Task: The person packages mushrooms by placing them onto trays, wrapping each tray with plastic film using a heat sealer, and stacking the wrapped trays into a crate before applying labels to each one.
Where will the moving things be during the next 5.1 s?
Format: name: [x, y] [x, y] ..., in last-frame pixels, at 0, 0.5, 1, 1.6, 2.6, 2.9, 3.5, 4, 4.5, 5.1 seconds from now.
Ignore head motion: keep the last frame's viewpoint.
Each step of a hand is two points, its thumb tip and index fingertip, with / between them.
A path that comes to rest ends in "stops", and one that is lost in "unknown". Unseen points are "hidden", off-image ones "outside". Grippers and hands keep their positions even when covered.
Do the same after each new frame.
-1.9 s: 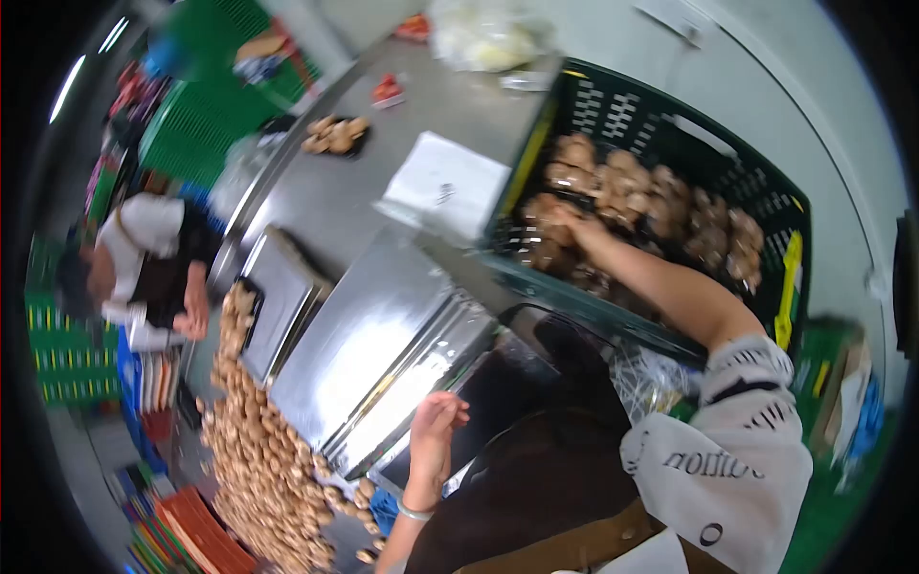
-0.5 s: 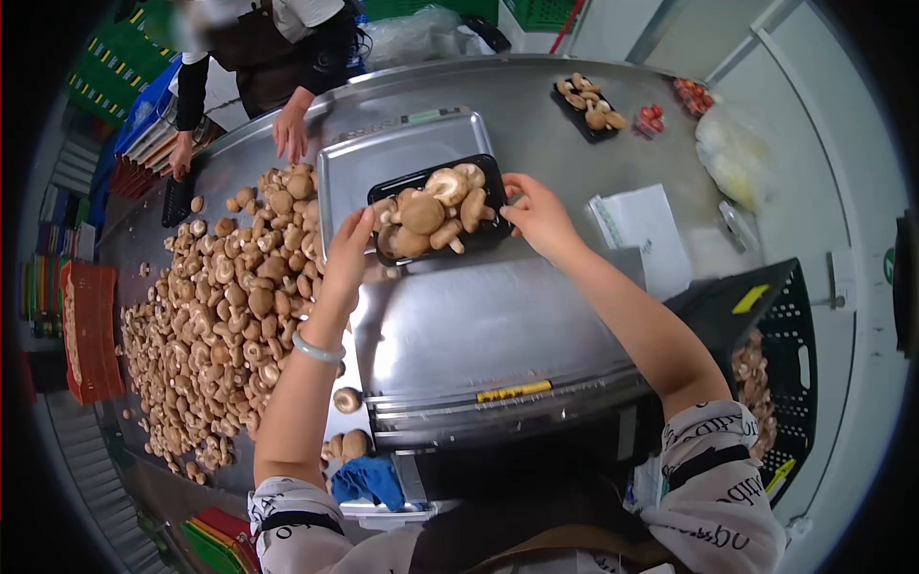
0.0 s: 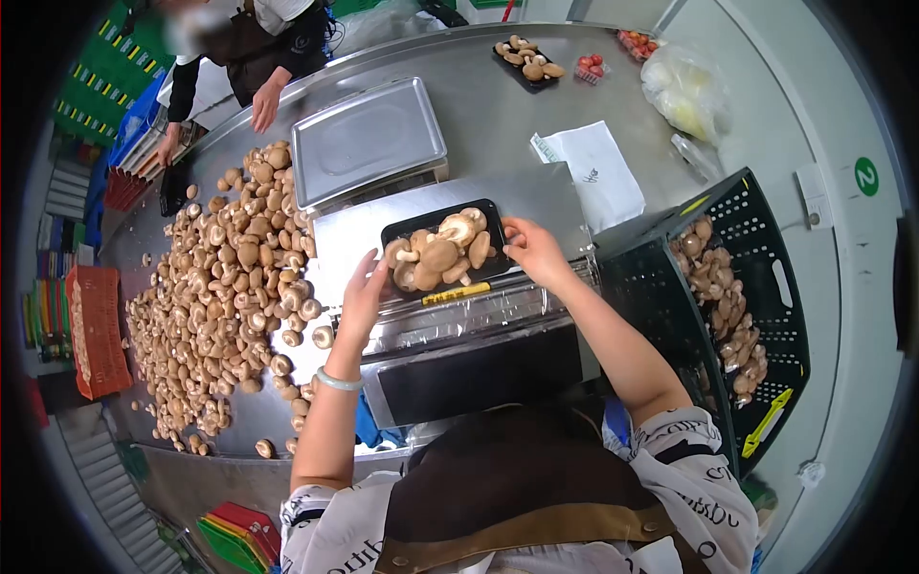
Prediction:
black tray of mushrooms: [444, 250] [445, 248] [445, 248] [450, 288] [482, 385] [509, 413] [559, 483] [587, 492] [706, 321] [691, 307]
clear plastic wrapping film: [462, 316] [467, 320] [439, 218] [450, 294] [472, 315] stops
left hand: [385, 263]/[379, 253] [390, 322]/[381, 330] [340, 182]/[351, 188] [406, 258]/[403, 268] [424, 378]/[416, 372] [418, 385]/[415, 381] [570, 452]/[581, 422] [603, 475]/[609, 460] [621, 378]/[621, 373] [502, 334]/[502, 330]
right hand: [508, 249]/[505, 223] [537, 290]/[548, 293] [519, 158]/[513, 160] [487, 247]/[490, 244] [540, 353]/[546, 350] [605, 389]/[611, 386] [566, 474]/[552, 462] [611, 530]/[631, 473] [729, 320]/[722, 313] [726, 323]/[731, 314]

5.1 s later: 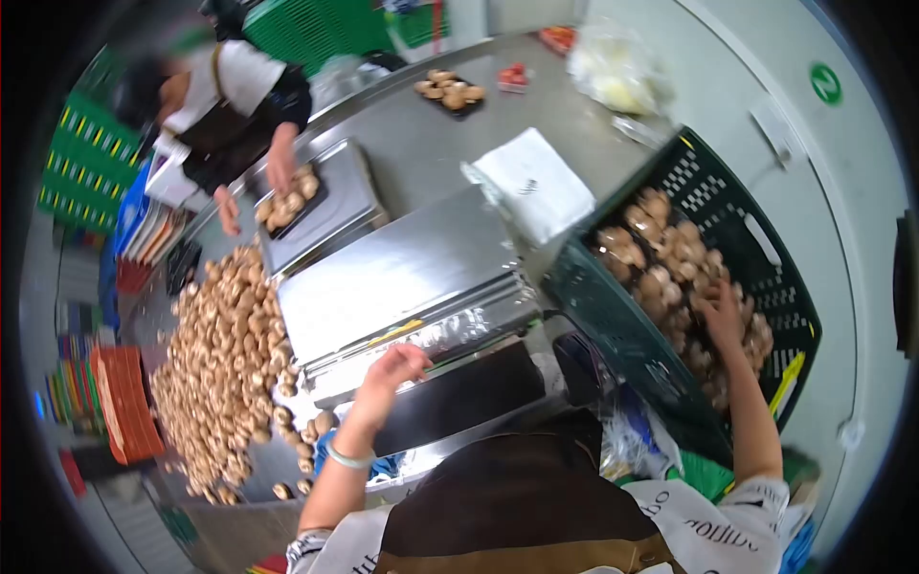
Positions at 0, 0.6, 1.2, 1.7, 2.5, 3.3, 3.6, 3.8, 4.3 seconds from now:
black tray of mushrooms: [290, 201] [290, 201] [305, 218] [378, 293] [340, 297] [397, 331] [392, 390] [430, 425] [448, 413]
clear plastic wrapping film: [438, 333] [438, 333] [438, 333] [438, 333] [364, 310] [401, 334] [396, 369] [416, 376] [424, 348]
left hand: [417, 361]/[420, 357] [246, 228]/[253, 232] [259, 226]/[267, 228] [325, 311]/[332, 304] [232, 320]/[243, 326] [338, 317]/[344, 323] [313, 378]/[329, 394] [370, 405]/[384, 418] [388, 422]/[381, 421]
right hand: [702, 299]/[707, 288] [337, 197]/[342, 189] [335, 196]/[336, 181] [436, 284]/[432, 258] [461, 225]/[454, 243] [413, 299]/[422, 287] [409, 357]/[423, 343] [441, 386]/[463, 381] [494, 386]/[500, 377]

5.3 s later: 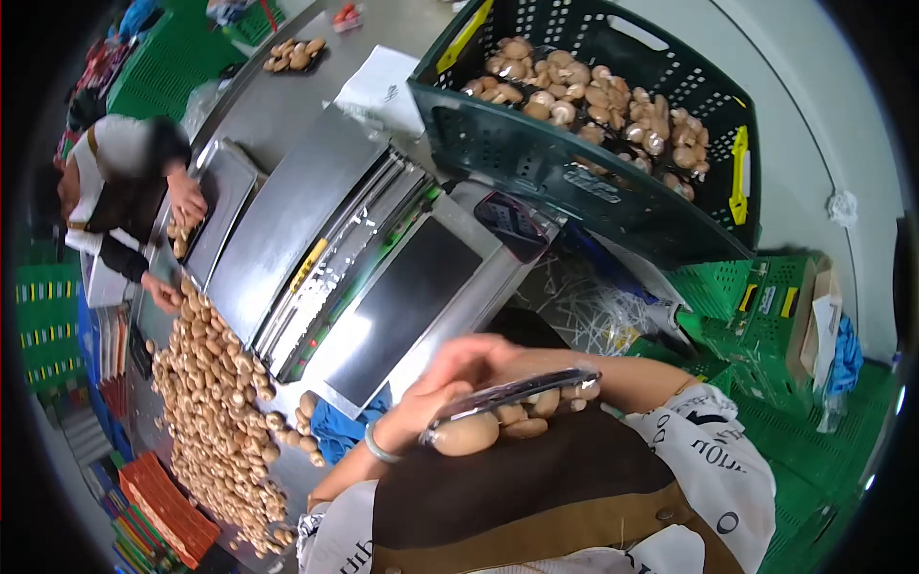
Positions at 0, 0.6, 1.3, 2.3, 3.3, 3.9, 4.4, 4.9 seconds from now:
black tray of mushrooms: [510, 409] [661, 106] [602, 157] hidden hidden hidden hidden hidden
black tray of mushrooms: [187, 230] [187, 230] [187, 230] [194, 219] [257, 259] [253, 255] stops
left hand: [467, 395]/[468, 365] [497, 255]/[503, 250] [459, 242]/[462, 241] [167, 244]/[176, 244] [232, 288]/[224, 289] [231, 283]/[210, 278] [235, 283]/[218, 273] [232, 273]/[210, 258]
right hand: [493, 417]/[474, 420] [701, 99]/[683, 83] [615, 151]/[612, 155] [207, 196]/[209, 181] [294, 226]/[276, 202] [302, 214]/[288, 200] [278, 239]/[260, 209] [289, 237]/[271, 206]

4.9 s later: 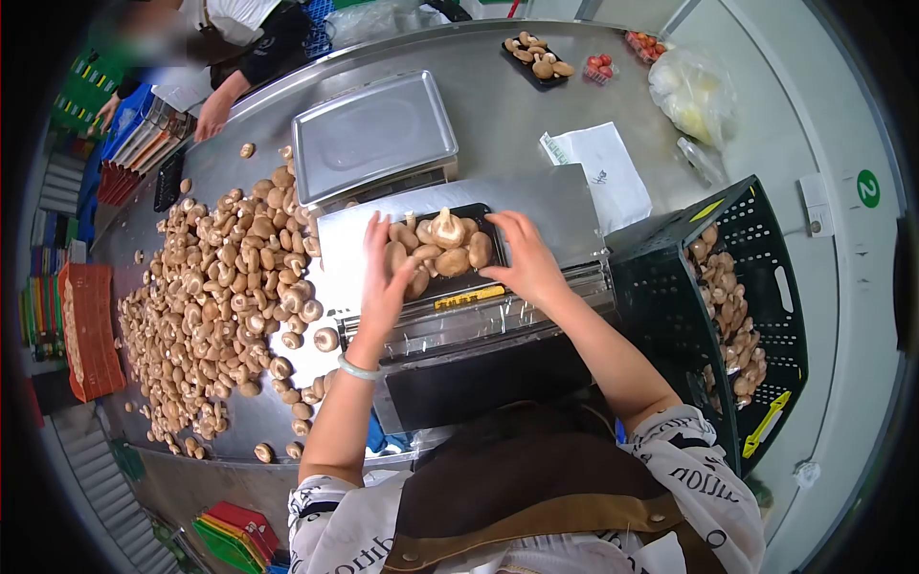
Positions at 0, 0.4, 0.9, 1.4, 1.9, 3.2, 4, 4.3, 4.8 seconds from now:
black tray of mushrooms: [442, 251] [439, 251] [455, 253] [457, 251] [457, 251] [474, 304] [493, 394] [512, 415] [538, 399]
left hand: [409, 257]/[390, 218] [386, 252]/[374, 221] [404, 268]/[396, 251] [339, 333]/[337, 331] [345, 336]/[348, 352] [392, 268]/[409, 291] [435, 396]/[430, 386] [419, 397]/[414, 393] [512, 368]/[540, 347]
right hand: [488, 268]/[494, 225] [507, 255]/[508, 238] [516, 260]/[518, 227] [578, 294]/[589, 281] [600, 299]/[602, 312] [527, 257]/[529, 264] [549, 370]/[558, 365] [595, 396]/[599, 392] [565, 389]/[563, 387]

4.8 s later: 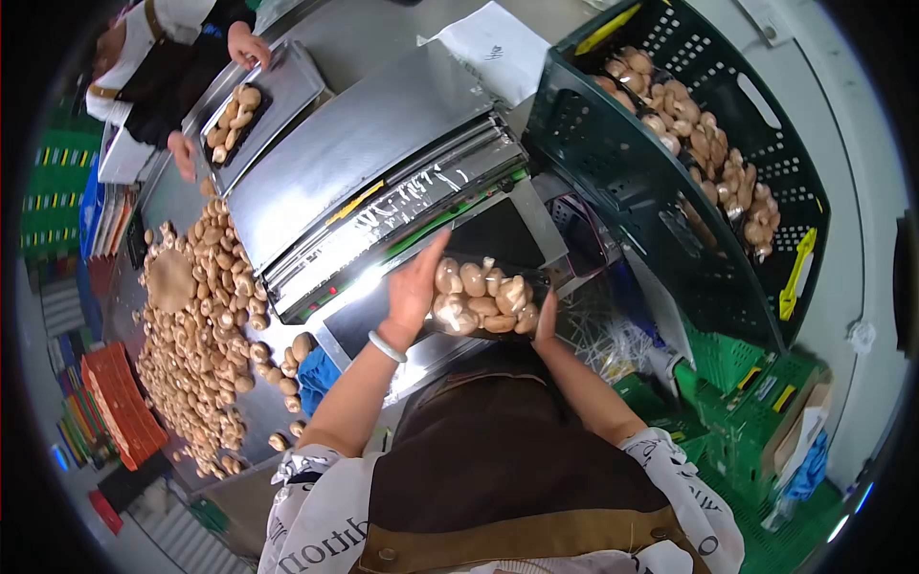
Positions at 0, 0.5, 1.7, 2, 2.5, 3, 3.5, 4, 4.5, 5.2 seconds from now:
black tray of mushrooms: [485, 297] [526, 456] [716, 244] [729, 249] hidden hidden hidden hidden hidden hidden
black tray of mushrooms: [233, 123] [233, 123] [233, 123] [233, 123] [233, 123] [233, 123] [249, 114] [345, 170] stops
clear plastic wrapping film: [381, 222] [381, 222] [381, 222] [381, 222] [381, 222] [381, 222] [381, 222] [381, 222] [387, 228] [330, 146]
left hand: [433, 268]/[444, 230] [541, 440]/[583, 396] [562, 243]/[563, 236] [536, 239]/[539, 235] [290, 195]/[302, 192] [193, 153]/[206, 160] [203, 135]/[212, 140] [279, 195]/[287, 193] [307, 265]/[300, 278] [265, 155]/[269, 162]
right hand: [526, 281]/[524, 279] [498, 410]/[493, 406] [732, 235]/[720, 239] [740, 239]/[756, 241] [728, 99]/[726, 99] [261, 98]/[270, 83] [262, 79]/[272, 59] [368, 129]/[378, 106] [447, 169]/[463, 167] [344, 90]/[353, 91]

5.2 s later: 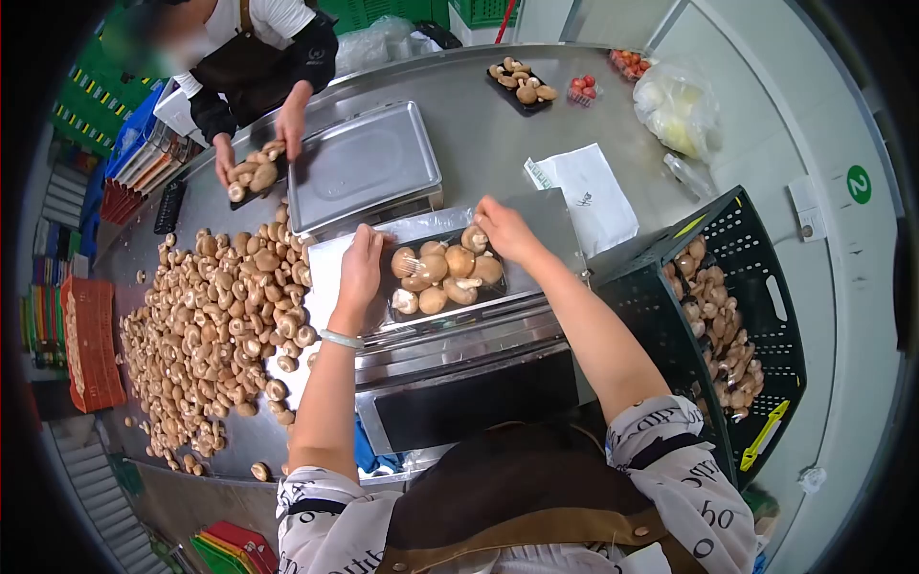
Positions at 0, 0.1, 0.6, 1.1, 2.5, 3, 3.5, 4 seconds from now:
black tray of mushrooms: [445, 273] [445, 280] [457, 327] [485, 403] [551, 515] [601, 494] [747, 422] [708, 433]
clear plastic wrapping film: [438, 251] [438, 267] [456, 328] [463, 355] [460, 321] stops
left hand: [381, 237]/[381, 244] [387, 245]/[386, 249] [390, 314]/[392, 315] [432, 397]/[428, 405] [554, 472]/[564, 465] [647, 499]/[659, 482] [719, 419]/[725, 427] [699, 407]/[719, 414]
right hand: [476, 210]/[481, 212] [467, 222]/[473, 223] [483, 310]/[499, 289] [506, 389]/[523, 377] [577, 508]/[562, 516] [664, 538]/[678, 492] [772, 429]/[784, 426] [737, 437]/[745, 431]

